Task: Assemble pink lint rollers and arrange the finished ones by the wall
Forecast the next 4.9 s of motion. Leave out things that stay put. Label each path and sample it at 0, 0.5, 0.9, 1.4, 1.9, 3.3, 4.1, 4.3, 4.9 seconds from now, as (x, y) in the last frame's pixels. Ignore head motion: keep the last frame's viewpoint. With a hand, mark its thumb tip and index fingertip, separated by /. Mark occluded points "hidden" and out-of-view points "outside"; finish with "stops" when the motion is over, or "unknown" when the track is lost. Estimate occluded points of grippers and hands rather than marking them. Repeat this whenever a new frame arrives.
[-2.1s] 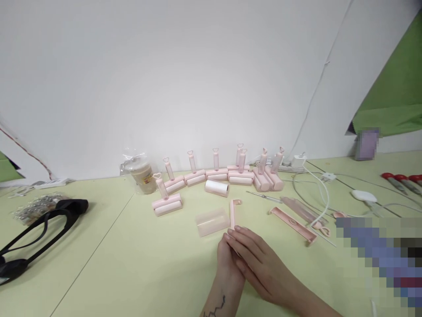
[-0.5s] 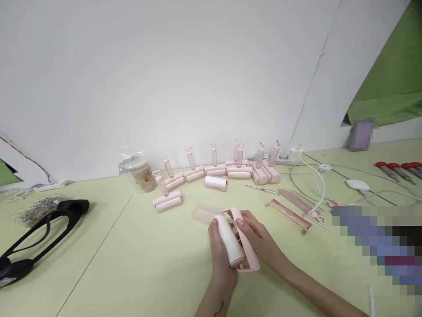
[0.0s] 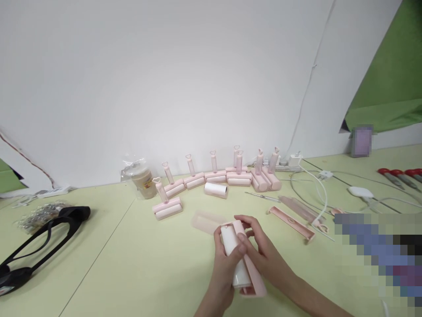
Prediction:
white adhesive roll: (234, 256) (235, 271) (246, 288) (242, 282) (241, 264) (226, 251) (235, 252) stops
pink lint roller frame: (250, 259) (249, 281) (261, 292) (256, 286) (250, 261) (228, 241) (234, 240) stops
translucent roller cover: (207, 222) (207, 222) (207, 222) (207, 222) (207, 222) (224, 256) (234, 256) stops
translucent pink roller handle: (295, 207) (295, 207) (295, 207) (295, 207) (295, 207) (295, 207) (290, 200) (261, 208) (235, 230)
left hand: (244, 240)/(231, 225) (258, 309)/(241, 258) outside/(254, 276) outside/(244, 253) (238, 284)/(239, 238) (226, 259)/(220, 232) (224, 256)/(219, 229) (225, 258)/(219, 230) (226, 261)/(222, 235)
right hand: (241, 233)/(238, 218) (259, 270)/(257, 267) (273, 292)/(271, 292) (270, 287)/(264, 283) (267, 291)/(243, 232) (233, 244)/(225, 222) (292, 202)/(294, 201) (271, 208)/(262, 199) (246, 231)/(242, 232)

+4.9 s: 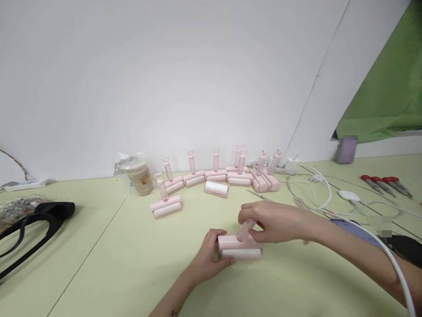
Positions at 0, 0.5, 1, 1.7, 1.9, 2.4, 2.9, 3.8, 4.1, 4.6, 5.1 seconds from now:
white adhesive roll: (241, 254) (241, 253) (241, 254) (240, 258) (242, 256) (245, 257) (240, 256) (243, 262) stops
pink lint roller frame: (239, 242) (240, 241) (240, 244) (234, 250) (237, 247) hidden hidden (245, 251) stops
translucent roller cover: (241, 258) (241, 257) (242, 258) (243, 259) (244, 260) hidden hidden (245, 267) stops
pink heart-shaped handle cap: hidden hidden hidden hidden hidden hidden hidden (304, 206) (261, 228) (244, 219) (239, 213)
left hand: (231, 262)/(226, 235) (231, 261)/(226, 237) (231, 261)/(227, 237) (235, 266)/(228, 250) (231, 264)/(227, 243) (247, 242)/(253, 231) (246, 241)/(248, 236) (250, 246)/(258, 240) (259, 244)/(254, 241) stops
right hand: (257, 231)/(253, 232) (246, 225)/(248, 228) (250, 230)/(252, 236) (240, 228)/(246, 235) (241, 241)/(242, 231) (230, 221)/(224, 226) (236, 215)/(221, 219) (303, 207)/(304, 207) (263, 230)/(257, 225) (242, 225)/(254, 228) (236, 217)/(239, 220)

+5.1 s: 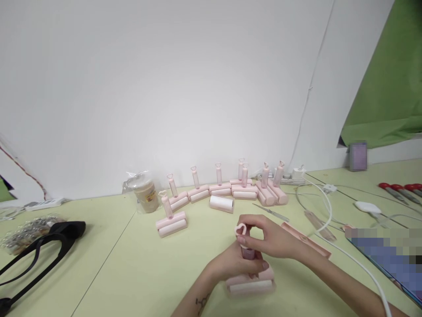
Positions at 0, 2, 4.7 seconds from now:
white adhesive roll: (251, 287) hidden (260, 298)
pink lint roller frame: (251, 276) hidden (263, 285)
translucent pink roller handle: (248, 253) hidden (252, 267)
pink heart-shaped handle cap: (242, 232) (252, 249) (255, 248)
left hand: (265, 268)/(257, 262) (244, 258)/(257, 257) (232, 254)/(264, 271)
right hand: (239, 236)/(243, 239) (240, 247)/(234, 268) (237, 243)/(226, 249)

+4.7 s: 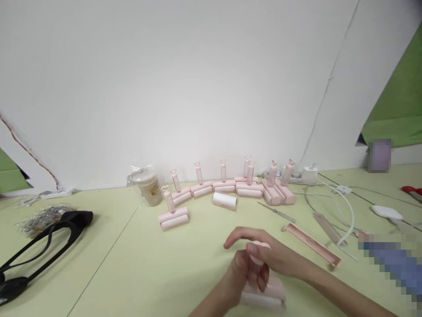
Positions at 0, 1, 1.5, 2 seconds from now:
translucent pink roller handle: (255, 269) hidden hidden outside
pink heart-shaped handle cap: (259, 250) hidden hidden (287, 307)

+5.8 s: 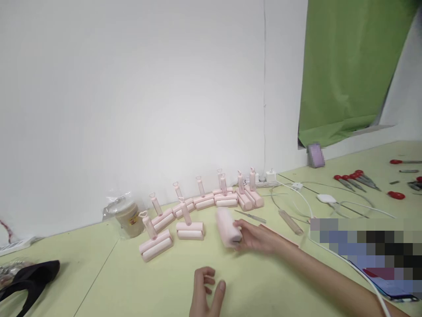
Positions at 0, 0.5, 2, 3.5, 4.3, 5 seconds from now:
white adhesive roll: (229, 228) (255, 256) (244, 284) (221, 265) (218, 283) (224, 288)
translucent roller cover: (224, 229) (235, 247) (221, 252) stops
pink lint roller frame: (277, 238) (277, 238) (277, 238) (277, 238) (265, 262) (243, 288)
right hand: (231, 223)/(225, 227) (250, 235)/(238, 246) (240, 273)/(234, 294) (234, 311)/(211, 290) (253, 238)/(260, 249) (231, 259)/(229, 262)

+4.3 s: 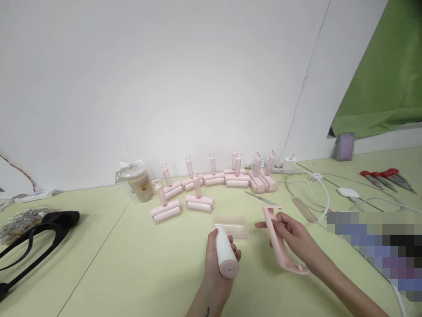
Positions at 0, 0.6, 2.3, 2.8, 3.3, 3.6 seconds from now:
white adhesive roll: (226, 252) (232, 257) hidden hidden (252, 251) (253, 225)
translucent roller cover: (231, 227) (231, 227) (231, 227) (231, 227) (231, 227) (237, 235)
pink lint roller frame: (278, 241) (256, 261) hidden hidden (266, 244) (260, 215)
left hand: (219, 228)/(223, 234) (221, 231)/(231, 239) unknown
right hand: (268, 219)/(272, 230) (247, 234)/(240, 236) unknown

